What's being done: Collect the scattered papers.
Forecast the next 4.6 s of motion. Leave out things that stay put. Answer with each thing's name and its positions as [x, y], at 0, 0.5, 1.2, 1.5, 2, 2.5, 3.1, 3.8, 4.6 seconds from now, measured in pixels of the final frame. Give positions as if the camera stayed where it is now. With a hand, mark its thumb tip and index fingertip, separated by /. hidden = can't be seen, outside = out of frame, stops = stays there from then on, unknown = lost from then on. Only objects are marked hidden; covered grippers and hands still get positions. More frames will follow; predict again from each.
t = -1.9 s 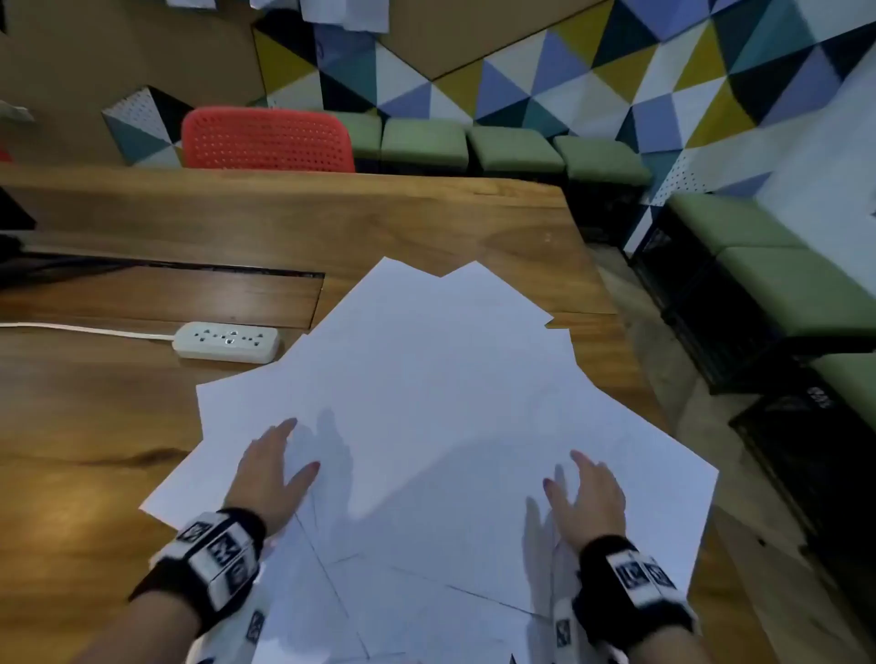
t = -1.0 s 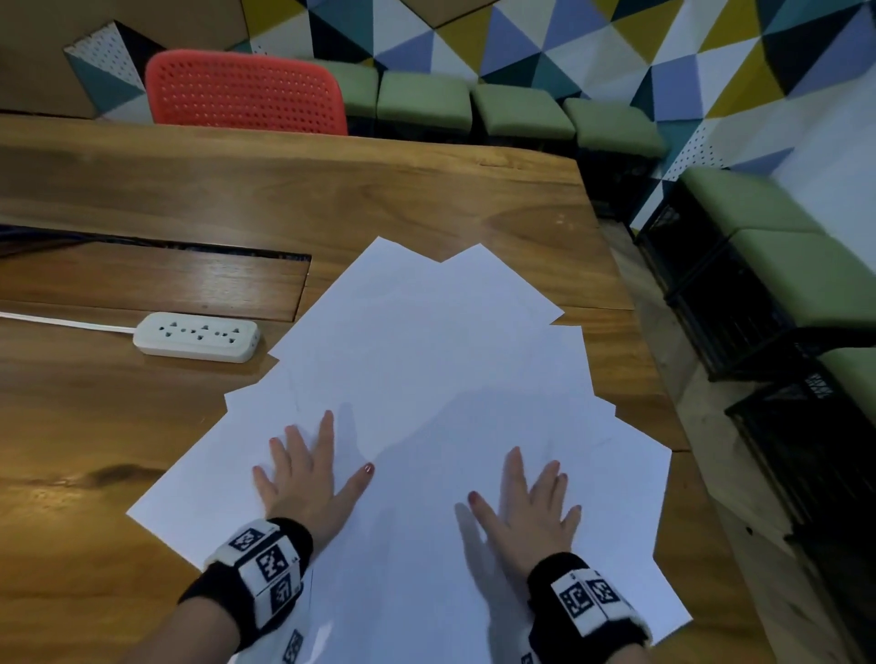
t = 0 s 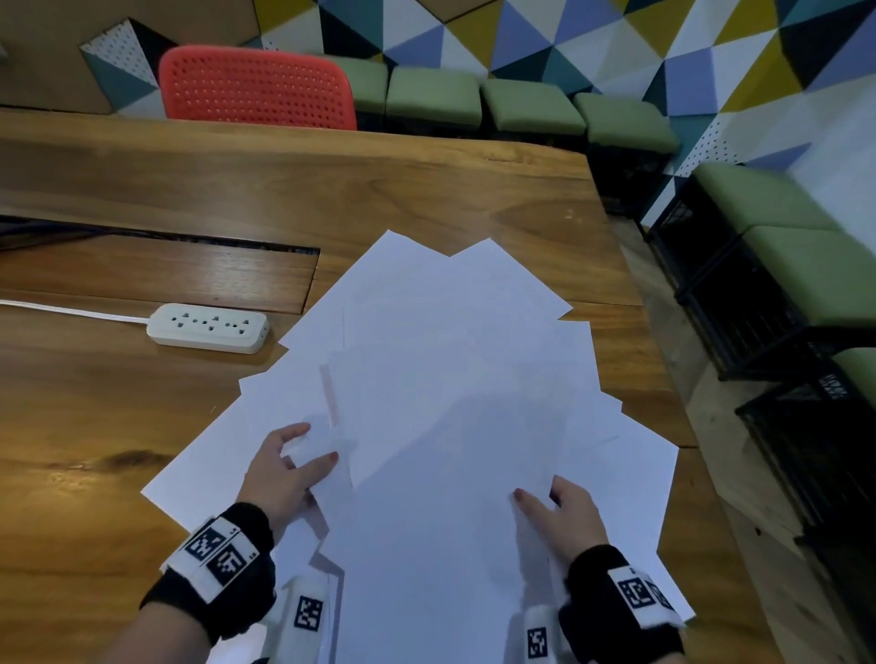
bunch of white paper sheets: [438, 493] [433, 492] [406, 466] [394, 468] [404, 472] [391, 458] [400, 454] [412, 483] [425, 497]
left hand: [331, 463]/[315, 432] [340, 436]/[317, 420] [323, 480]/[322, 454] [313, 476]/[313, 451] [321, 477]/[317, 456] [324, 478]/[319, 448] [324, 462]/[325, 445] [347, 473]/[341, 458] [346, 510]/[343, 485]
right hand: [516, 489]/[528, 503] [530, 503]/[522, 494] [535, 370]/[559, 367] [517, 391]/[522, 391] [520, 415]/[522, 415] [510, 360]/[527, 321] [512, 422]/[511, 426] [493, 464]/[509, 471] [553, 471]/[578, 473]

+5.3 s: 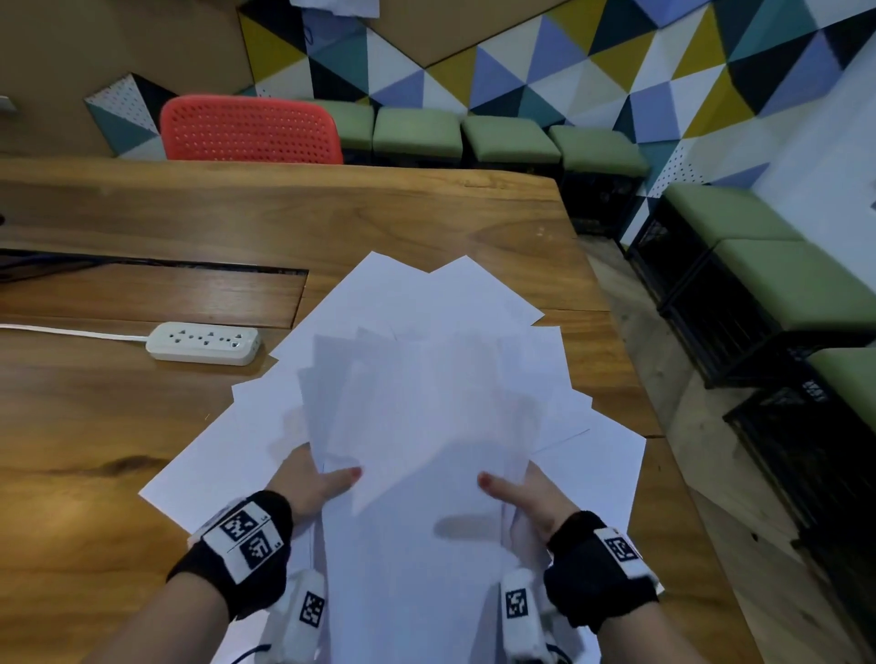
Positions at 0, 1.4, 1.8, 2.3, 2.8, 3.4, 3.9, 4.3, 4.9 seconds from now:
bunch of white paper sheets: [413, 486] [419, 491] [400, 468] [366, 393] [400, 408] [417, 477] [434, 488] [446, 472] [450, 456]
left hand: [365, 473]/[362, 453] [327, 510]/[323, 501] [264, 460]/[276, 456] [186, 332]/[154, 394] [297, 390]/[299, 407] [343, 512]/[334, 489] [302, 520]/[303, 494] [316, 454]/[322, 455] [322, 426]/[338, 430]
right hand: [466, 483]/[470, 452] [513, 502]/[520, 486] [514, 504]/[524, 488] [516, 503]/[530, 490] [516, 496]/[526, 503] [508, 456]/[501, 469] [496, 531]/[517, 519] [488, 512]/[530, 505] [497, 502]/[506, 506]

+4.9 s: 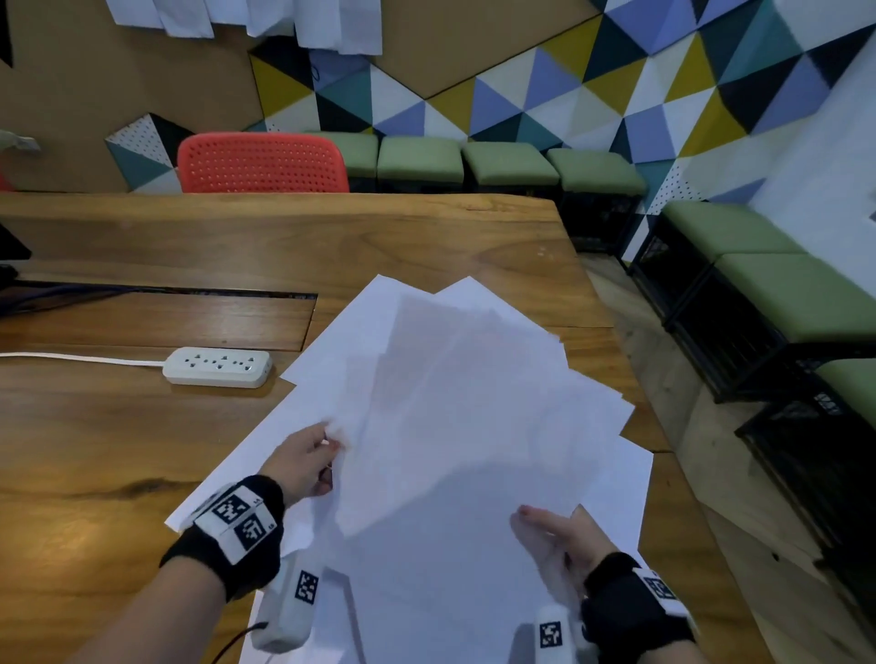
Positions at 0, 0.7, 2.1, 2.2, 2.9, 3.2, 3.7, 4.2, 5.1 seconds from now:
bunch of white paper sheets: [458, 472] [452, 483] [405, 520] [395, 507] [389, 502] [395, 493] [400, 494] [416, 509] [431, 509]
left hand: [333, 445]/[348, 448] [374, 491]/[381, 472] [348, 514]/[344, 504] [328, 507]/[324, 499] [320, 506]/[321, 499] [321, 502]/[317, 488] [321, 501]/[319, 489] [332, 504]/[336, 497] [334, 514]/[329, 506]
right hand: [506, 519]/[515, 523] [518, 540]/[511, 512] [514, 517]/[513, 508] [571, 496]/[577, 485] [561, 456]/[569, 444] [555, 424]/[596, 410] [575, 471]/[586, 470] [584, 482]/[615, 486] [600, 506]/[590, 484]

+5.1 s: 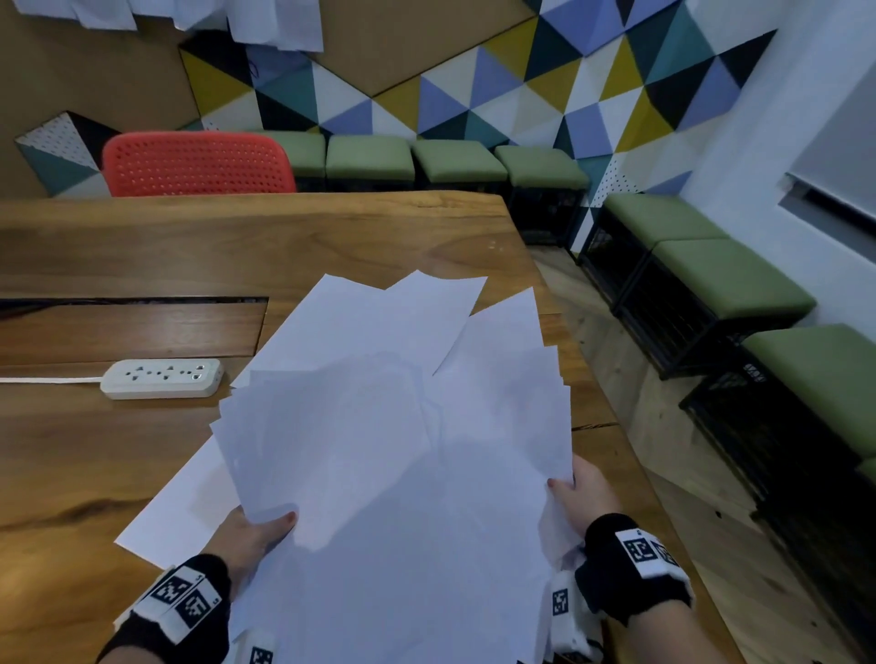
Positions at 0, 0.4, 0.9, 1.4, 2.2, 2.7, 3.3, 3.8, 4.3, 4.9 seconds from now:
bunch of white paper sheets: [397, 500] [401, 488] [414, 463] [375, 488] [375, 489] [355, 485] [348, 487] [369, 490] [373, 496] [364, 495]
left hand: [298, 515]/[293, 508] [295, 517]/[294, 507] [293, 507]/[291, 507] [319, 525]/[308, 498] [313, 515]/[307, 494] [294, 515]/[287, 494] [289, 517]/[285, 495] [295, 511]/[284, 491] [298, 515]/[297, 498] [299, 520]/[299, 505]
right hand: [555, 479]/[545, 459] [654, 420]/[643, 407] [532, 449]/[527, 426] [451, 485]/[467, 484] [463, 536]/[477, 528] [500, 434]/[517, 438] [457, 459]/[466, 460] [531, 468]/[528, 455] [639, 395]/[639, 387] [579, 333]/[589, 338]

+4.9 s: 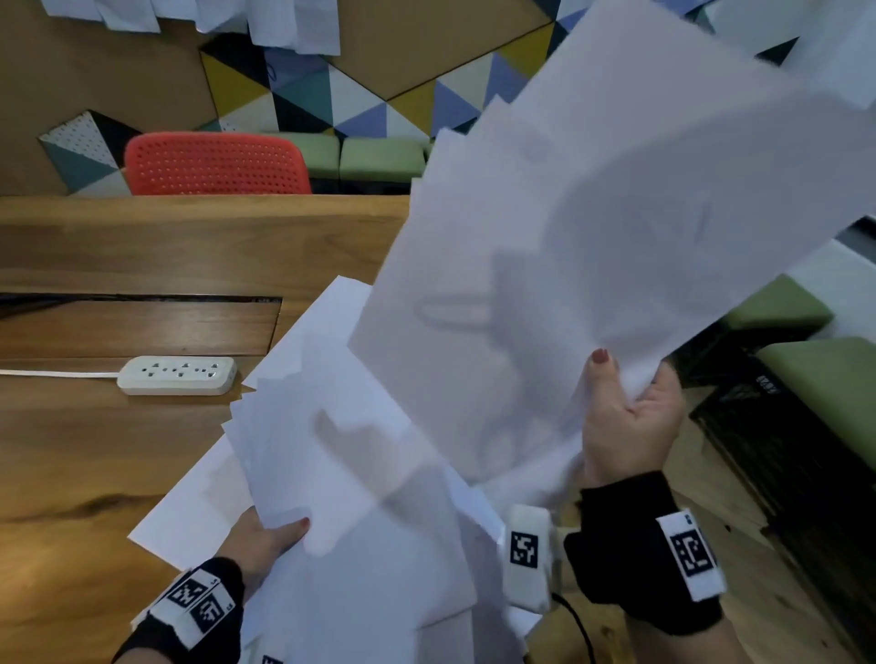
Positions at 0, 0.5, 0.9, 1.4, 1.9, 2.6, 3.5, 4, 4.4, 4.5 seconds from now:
bunch of white paper sheets: [376, 500] [384, 502] [396, 467] [411, 484] [421, 482] [433, 498] [439, 500] [442, 501] [437, 499] [437, 491]
left hand: [309, 521]/[309, 506] [311, 521]/[315, 508] [307, 525]/[301, 517] [345, 528]/[345, 526] [359, 531]/[351, 492] [248, 472]/[199, 465] [312, 496]/[264, 497] [320, 495]/[257, 486] [307, 496]/[304, 494] [283, 481]/[280, 479]
right hand: [598, 344]/[609, 349] [592, 342]/[614, 327] [515, 436]/[513, 420] [484, 489]/[502, 459] [496, 538]/[490, 497] [515, 513]/[529, 538] [512, 525]/[522, 531] [512, 535]/[525, 542] [502, 527]/[521, 529] [510, 527]/[525, 524]

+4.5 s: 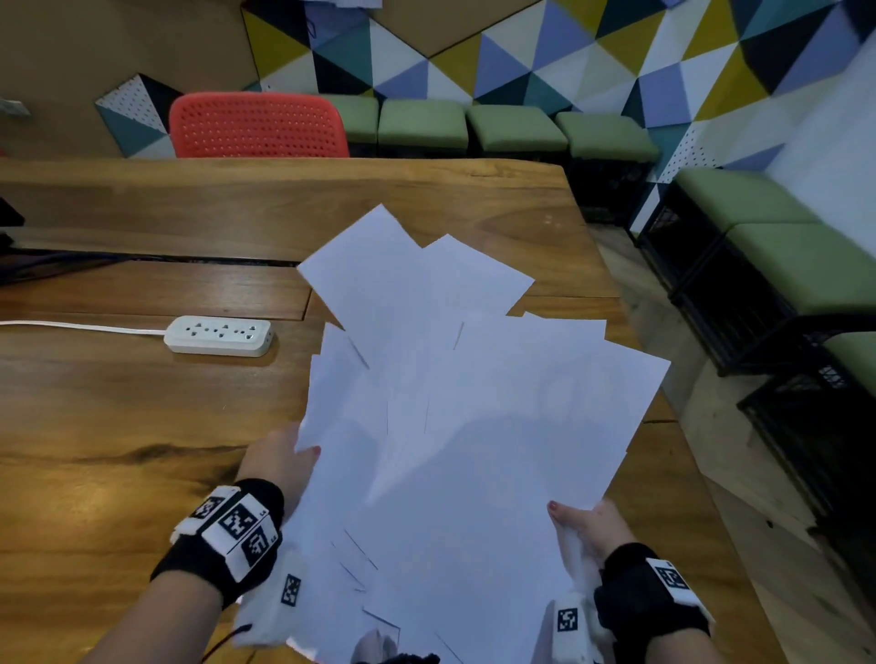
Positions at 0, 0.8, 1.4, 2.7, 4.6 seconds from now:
bunch of white paper sheets: [465, 465] [441, 459] [432, 459] [443, 461] hidden
left hand: [315, 444]/[311, 442] [228, 432]/[236, 436] [143, 397]/[162, 358] [379, 476]/[354, 465] unknown
right hand: [538, 506]/[554, 505] [543, 506]/[553, 498] [538, 503]/[558, 502] [536, 535]/[524, 509] unknown

